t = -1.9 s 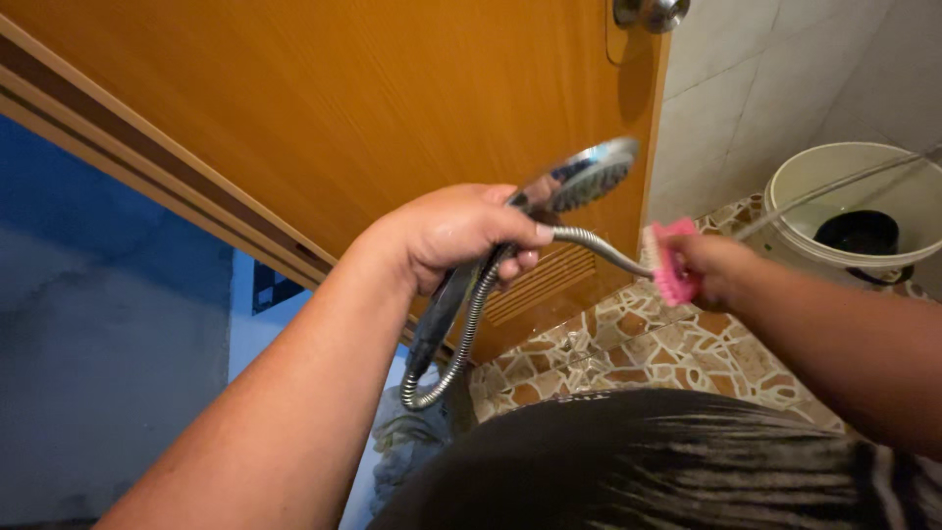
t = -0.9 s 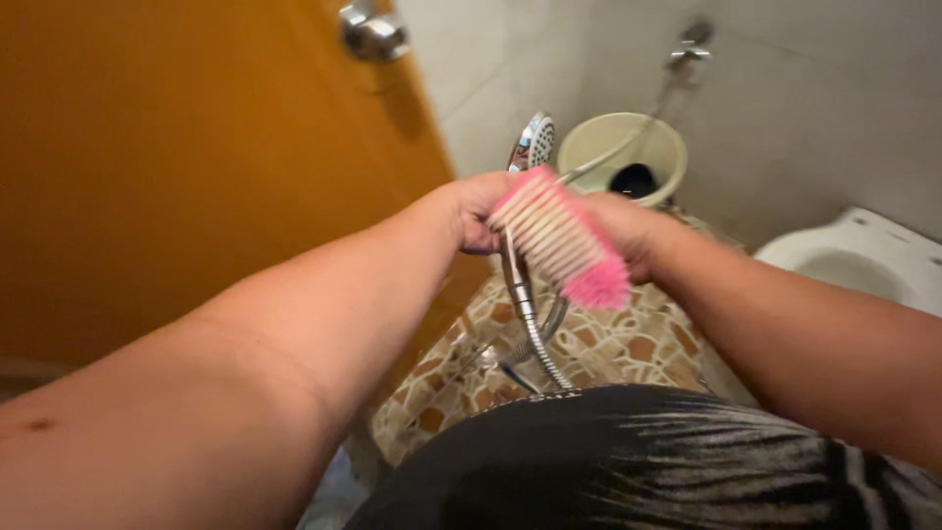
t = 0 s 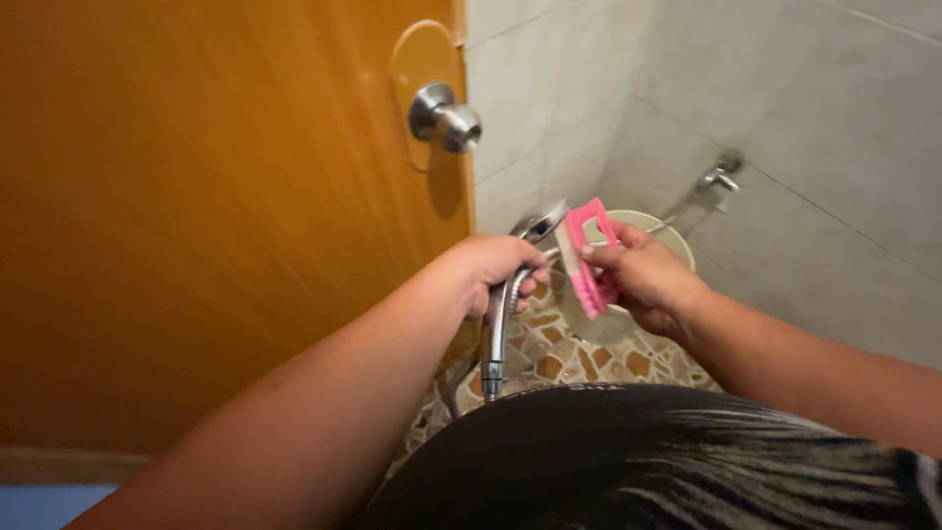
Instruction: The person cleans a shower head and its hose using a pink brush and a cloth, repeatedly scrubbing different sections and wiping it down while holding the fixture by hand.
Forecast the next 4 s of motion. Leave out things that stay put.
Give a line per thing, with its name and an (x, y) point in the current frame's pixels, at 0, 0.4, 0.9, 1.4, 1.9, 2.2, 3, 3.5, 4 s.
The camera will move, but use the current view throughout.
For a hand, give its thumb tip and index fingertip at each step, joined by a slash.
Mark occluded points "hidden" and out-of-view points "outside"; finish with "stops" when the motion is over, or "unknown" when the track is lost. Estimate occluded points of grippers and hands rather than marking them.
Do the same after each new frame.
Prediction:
chrome shower head with hose: (511, 265) (497, 251) (489, 241) (493, 227) (497, 226) (498, 231) (496, 223) (490, 225) (478, 230)
pink scrub brush: (589, 258) (571, 235) (572, 226) (598, 217) (575, 206) (611, 213) (566, 220) (595, 211) (614, 196)
left hand: (544, 262)/(542, 274) (531, 232)/(525, 244) (521, 221)/(518, 233) (536, 204)/(528, 214) (533, 203)/(526, 218) (536, 205)/(526, 215) (530, 202)/(518, 217) (526, 201)/(511, 219) (512, 208)/(495, 224)
right hand: (586, 249)/(581, 231) (567, 224)/(555, 219) (572, 221)/(559, 211) (598, 210)/(586, 210) (582, 202)/(556, 190) (603, 199)/(592, 205) (577, 223)/(557, 204) (596, 213)/(582, 216) (619, 187)/(610, 184)

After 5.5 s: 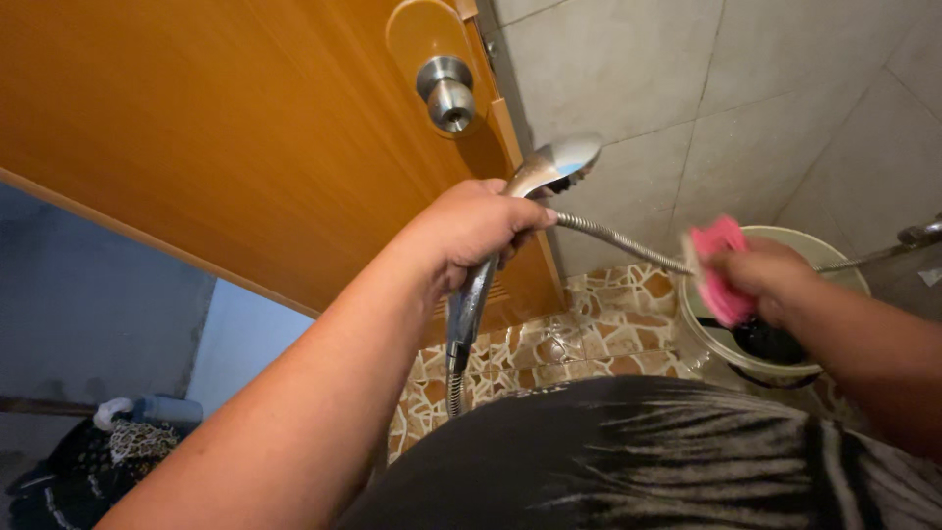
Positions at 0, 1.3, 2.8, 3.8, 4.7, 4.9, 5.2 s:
chrome shower head with hose: (503, 225) (500, 225) (504, 215) (502, 212) (504, 205) stops
pink scrub brush: (717, 269) (662, 244) (633, 226) (638, 239) (629, 224) (654, 246) (676, 252)
left hand: (550, 216)/(532, 223) (544, 215)/(527, 227) (546, 205)/(527, 214) (547, 201)/(528, 209) stops
right hand: (687, 243)/(683, 243) (644, 232)/(641, 235) (636, 219)/(631, 202) (636, 226)/(625, 213) (638, 219)/(624, 199) (645, 229)/(638, 229) (651, 224)/(647, 225)

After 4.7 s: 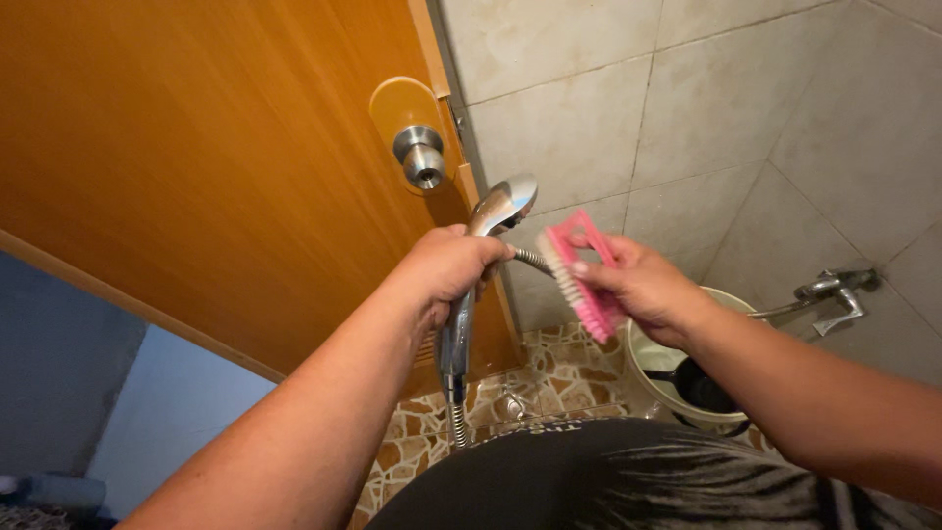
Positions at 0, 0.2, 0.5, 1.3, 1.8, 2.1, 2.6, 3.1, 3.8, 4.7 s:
pink scrub brush: (580, 275) (603, 295) (622, 300) (579, 285) (610, 300) (603, 293) (568, 293) (587, 287) (611, 295) (678, 327)
right hand: (588, 271)/(575, 253) (594, 279)/(588, 279) (599, 275)/(596, 276) (578, 274)/(570, 264) (586, 275)/(581, 275) (582, 275)/(574, 276) (563, 278)/(546, 266) (579, 278)/(576, 268) (612, 283)/(603, 277) (628, 291)/(625, 297)

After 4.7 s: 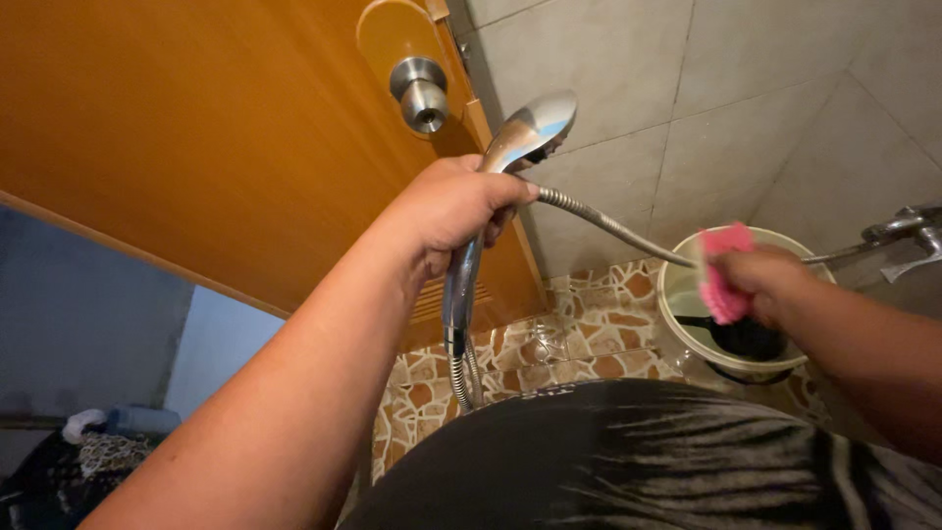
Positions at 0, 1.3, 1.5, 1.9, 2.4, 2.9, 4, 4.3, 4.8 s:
chrome shower head with hose: (483, 196) (473, 204) (474, 214) (482, 249) (573, 259) (602, 265) (665, 224) (677, 236) (675, 210)
pink scrub brush: (724, 272) (733, 250) (678, 225) (741, 226) (753, 240) (805, 234) (798, 313) (751, 259) (751, 241)
left hand: (530, 190)/(506, 199) (525, 198)/(507, 201) (514, 212)/(513, 208) (501, 276)/(508, 266) (581, 295)/(591, 290) (607, 295)/(607, 289) (701, 220)/(695, 226) (703, 251)/(697, 253) (701, 222)/(692, 223)
right hand: (669, 235)/(666, 241) (699, 267)/(689, 269) (681, 232)/(644, 238) (740, 225)/(721, 223) (749, 225)/(718, 213) (790, 216)/(763, 222) (816, 282)/(797, 287) (734, 245)/(733, 234) (750, 229)/(744, 227)

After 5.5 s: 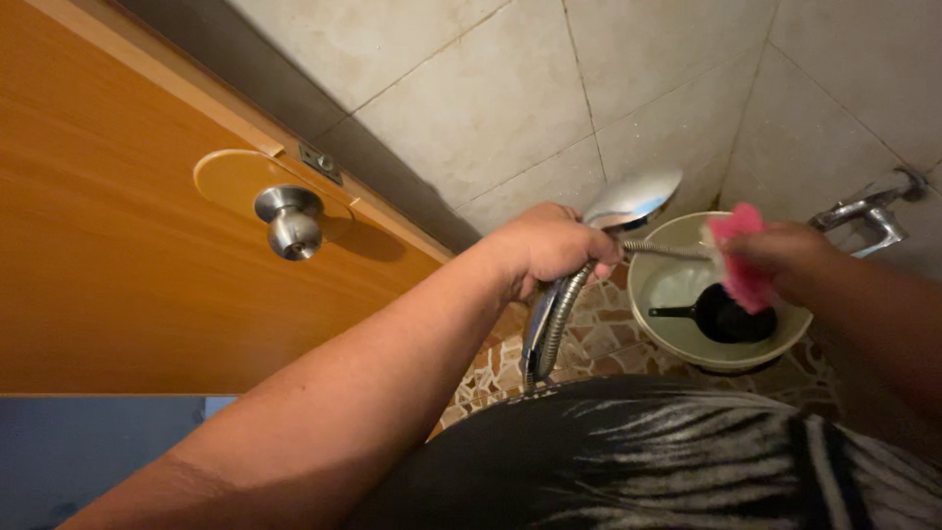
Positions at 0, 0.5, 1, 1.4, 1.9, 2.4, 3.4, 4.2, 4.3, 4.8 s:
pink scrub brush: (742, 258) (749, 258) (719, 255) (729, 262) (710, 255) (797, 279) (683, 229) (744, 249) (681, 246) (680, 241)
left hand: (619, 258)/(613, 264) (617, 255)/(616, 255) (618, 254)/(614, 258) (613, 251)/(608, 255) (628, 254)/(623, 256) (619, 247)/(606, 256) (596, 259)/(588, 262) (602, 266)/(600, 260) (601, 257)/(598, 256) (599, 254)/(594, 254)
right hand: (704, 247)/(687, 235) (715, 243)/(701, 229) (686, 243)/(675, 237) (691, 245)/(674, 234) (685, 230)/(674, 228) (788, 312)/(784, 293) (692, 246)/(681, 213) (718, 236)/(717, 244) (685, 237)/(677, 242) (679, 232)/(659, 225)

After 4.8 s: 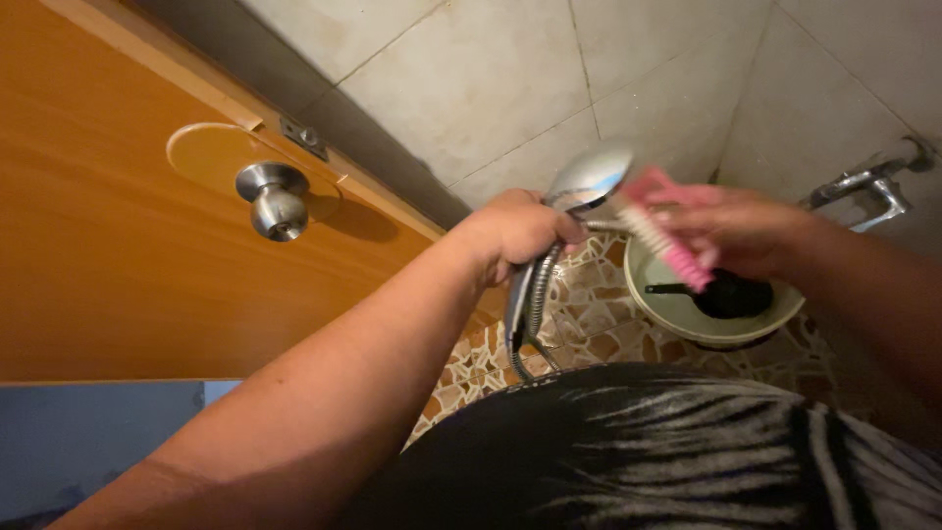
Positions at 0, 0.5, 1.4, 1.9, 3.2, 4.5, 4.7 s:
chrome shower head with hose: (543, 231) (547, 226) (498, 222) (284, 283) (195, 325) (107, 367) (97, 353)
pink scrub brush: (665, 227) (645, 232) (538, 205) (269, 323) (173, 321) (211, 384) (353, 335)
left hand: (579, 241)/(575, 241) (579, 240)/(572, 244) (536, 243)/(552, 224) (324, 285)/(346, 264) (235, 334)/(249, 300) (15, 360)/(211, 296) outside/(168, 305)
right hand: (664, 218)/(646, 210) (644, 222)/(628, 214) (546, 157)/(531, 177) (215, 295)/(249, 285) (116, 322)/(170, 270) (171, 384)/(199, 341) (335, 304)/(343, 316)

